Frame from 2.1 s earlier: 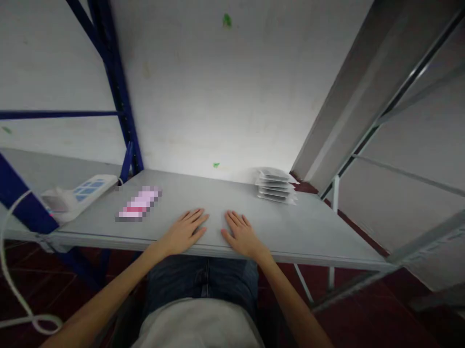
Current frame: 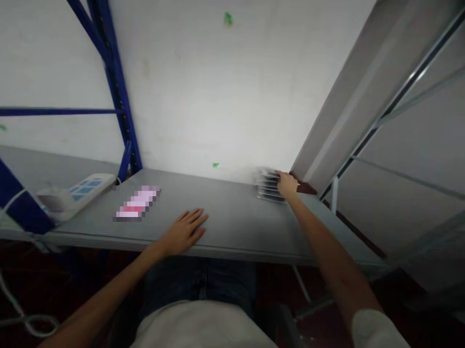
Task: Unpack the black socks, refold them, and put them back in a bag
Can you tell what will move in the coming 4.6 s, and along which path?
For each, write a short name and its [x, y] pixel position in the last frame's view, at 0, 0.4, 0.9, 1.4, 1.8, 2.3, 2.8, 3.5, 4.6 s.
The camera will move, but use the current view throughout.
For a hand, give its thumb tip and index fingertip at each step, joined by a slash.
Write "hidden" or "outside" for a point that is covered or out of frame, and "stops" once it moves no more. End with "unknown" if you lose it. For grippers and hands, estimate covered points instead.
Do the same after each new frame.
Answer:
frosted plastic zip bag: [273, 174] [231, 194] [215, 215] [216, 212] [209, 209] [216, 205] [218, 209] [220, 208] [216, 210]
black socks: hidden [231, 196] [214, 217] [216, 215] [204, 211] [214, 206] [217, 211] stops
left hand: [205, 231]/[209, 217] [204, 230]/[198, 201] [200, 227]/[205, 208] [219, 229]/[223, 217] [223, 230]/[229, 229] [217, 223]/[222, 221] [207, 215]/[210, 213] [200, 215]/[202, 214] [201, 219]/[206, 216]
right hand: [280, 179]/[276, 172] [241, 199]/[232, 188] [231, 223]/[224, 209] [236, 222]/[229, 222] [232, 222]/[227, 224] [226, 223]/[222, 218] [236, 216]/[234, 218] [243, 213]/[240, 215] [231, 216]/[226, 213]

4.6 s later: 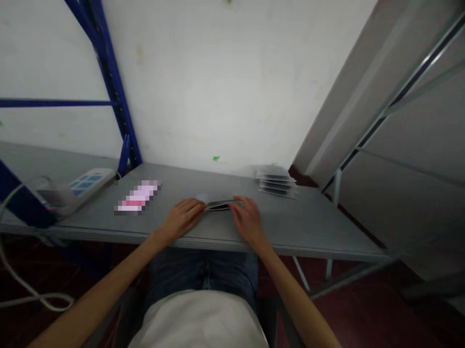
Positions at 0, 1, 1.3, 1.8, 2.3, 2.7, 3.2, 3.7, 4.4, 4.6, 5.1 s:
frosted plastic zip bag: [218, 203] [217, 199] [211, 197] [198, 194] [191, 184] [218, 199] [220, 201] [223, 203] [279, 219] [286, 222] [296, 218]
black socks: [219, 206] [217, 217] [219, 222] [235, 206] [225, 209] [214, 216] [215, 216] [216, 217] [214, 209] [218, 209] [231, 207]
left hand: [203, 212]/[207, 209] [209, 219]/[212, 204] [205, 212]/[203, 200] [191, 210]/[191, 206] [180, 198]/[182, 201] [198, 210]/[206, 203] [201, 217]/[204, 215] [202, 215]/[205, 215] [208, 218]/[207, 210] [212, 217]/[212, 210] [239, 221]/[241, 208]
right hand: [233, 209]/[228, 206] [225, 219]/[218, 215] [237, 224]/[225, 222] [252, 209]/[241, 206] [244, 213]/[230, 209] [231, 215]/[217, 208] [207, 216]/[204, 214] [245, 216]/[241, 217] [312, 233]/[309, 231] [317, 235]/[314, 230] [278, 221]/[277, 216]

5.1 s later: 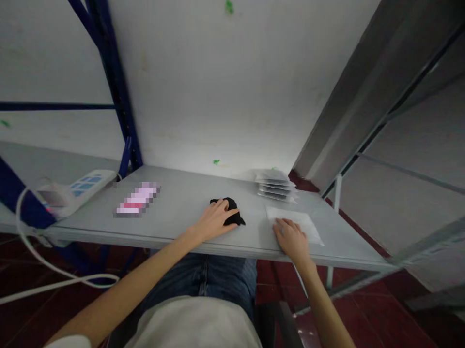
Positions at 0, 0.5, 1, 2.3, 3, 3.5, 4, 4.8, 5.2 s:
black socks: [229, 211] [229, 211] [208, 210] [207, 206] [209, 215] stops
left hand: [237, 225]/[239, 211] [233, 215]/[237, 211] [180, 212]/[177, 202] [189, 201]/[193, 193] [167, 222]/[177, 224] [174, 203]/[176, 204] [177, 205]/[178, 205] [202, 214]/[203, 207] [199, 213]/[198, 211]
right hand: [276, 226]/[275, 220] [244, 220]/[240, 211] [239, 222]/[237, 214] [239, 218]/[235, 205] [247, 246]/[242, 242] [249, 221]/[245, 214] [252, 218]/[246, 214] [248, 196]/[245, 196] [249, 201]/[246, 201]

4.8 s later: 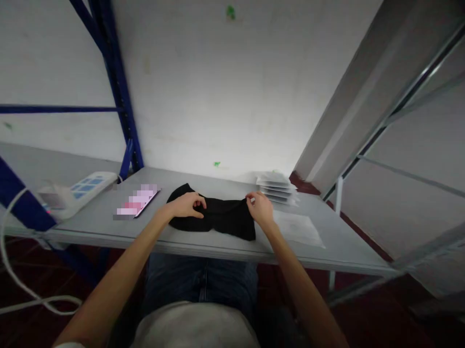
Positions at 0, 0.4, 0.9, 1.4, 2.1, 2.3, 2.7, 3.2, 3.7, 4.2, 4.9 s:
frosted plastic zip bag: [274, 177] [274, 177] [274, 177] [274, 177] [274, 177] [273, 179] [270, 182] [214, 196] [219, 205] [215, 203] [227, 202]
black socks: hidden hidden hidden hidden hidden hidden hidden [214, 198] [221, 208] [214, 204] [225, 203]
left hand: [203, 218]/[205, 210] [201, 216]/[199, 214] [201, 180]/[202, 178] [209, 201]/[212, 195] [208, 200]/[210, 191] [218, 209]/[219, 197] [220, 219]/[219, 204] [212, 206]/[214, 186] [214, 214]/[220, 202] [233, 219]/[235, 217] [206, 202]/[206, 202]
right hand: [250, 199]/[247, 199] [251, 204]/[247, 204] [250, 187]/[248, 186] [223, 201]/[228, 193] [261, 185]/[266, 174] [268, 192]/[273, 176] [275, 187]/[270, 179] [226, 203]/[216, 193] [241, 217]/[235, 214] [238, 217]/[236, 215] [251, 209]/[250, 209]

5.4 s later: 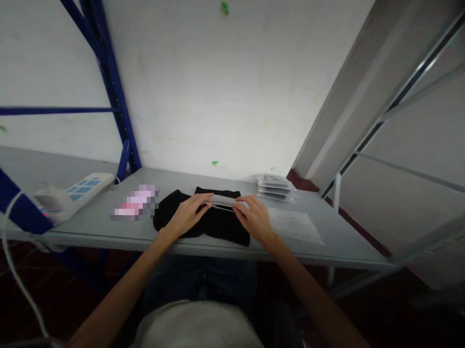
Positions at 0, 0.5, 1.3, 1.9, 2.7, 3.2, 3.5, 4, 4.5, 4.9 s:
frosted plastic zip bag: [222, 201] [220, 202] [215, 198] [203, 183] [221, 196] [226, 201] [226, 201] [237, 201] [278, 210] [288, 219]
black socks: [222, 203] [225, 205] [220, 212] [211, 203] [214, 213] [214, 213] [214, 213] [214, 213] [214, 204] [218, 204]
left hand: [210, 206]/[214, 197] [213, 211]/[216, 206] [207, 207]/[209, 210] [179, 187]/[179, 189] [204, 198]/[204, 199] [218, 208]/[214, 213] [218, 208]/[215, 214] [217, 206]/[214, 213] [216, 213]/[216, 202] [216, 214]/[216, 205]
right hand: [236, 209]/[232, 208] [236, 211]/[230, 200] [229, 214]/[223, 209] [230, 211]/[215, 206] [233, 212]/[229, 207] [228, 211]/[225, 211] [223, 211]/[222, 209] [265, 207]/[263, 207] [308, 224]/[304, 219] [322, 237]/[313, 227]

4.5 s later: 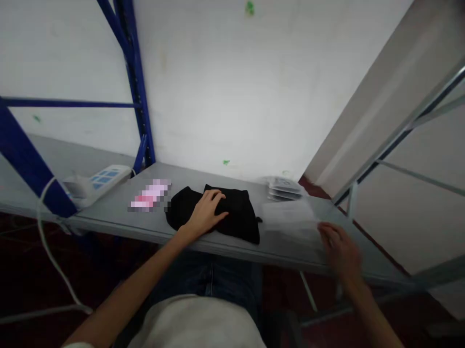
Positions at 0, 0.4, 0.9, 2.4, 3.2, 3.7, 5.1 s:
frosted plastic zip bag: [289, 215] [300, 224] stops
black socks: [229, 203] [231, 203] [237, 204] [216, 202] [217, 202] [216, 213] [220, 212]
left hand: [226, 212]/[227, 200] [226, 213]/[227, 204] [229, 204]/[228, 202] [185, 194]/[171, 184] [194, 198]/[197, 195] [184, 218]/[183, 218] [196, 202]/[199, 197]
right hand: [322, 232]/[317, 226] [335, 247]/[326, 236] [251, 210]/[249, 206] [249, 207]/[251, 210] [253, 207]/[251, 202] [262, 242]/[255, 239] [259, 221]/[253, 214]

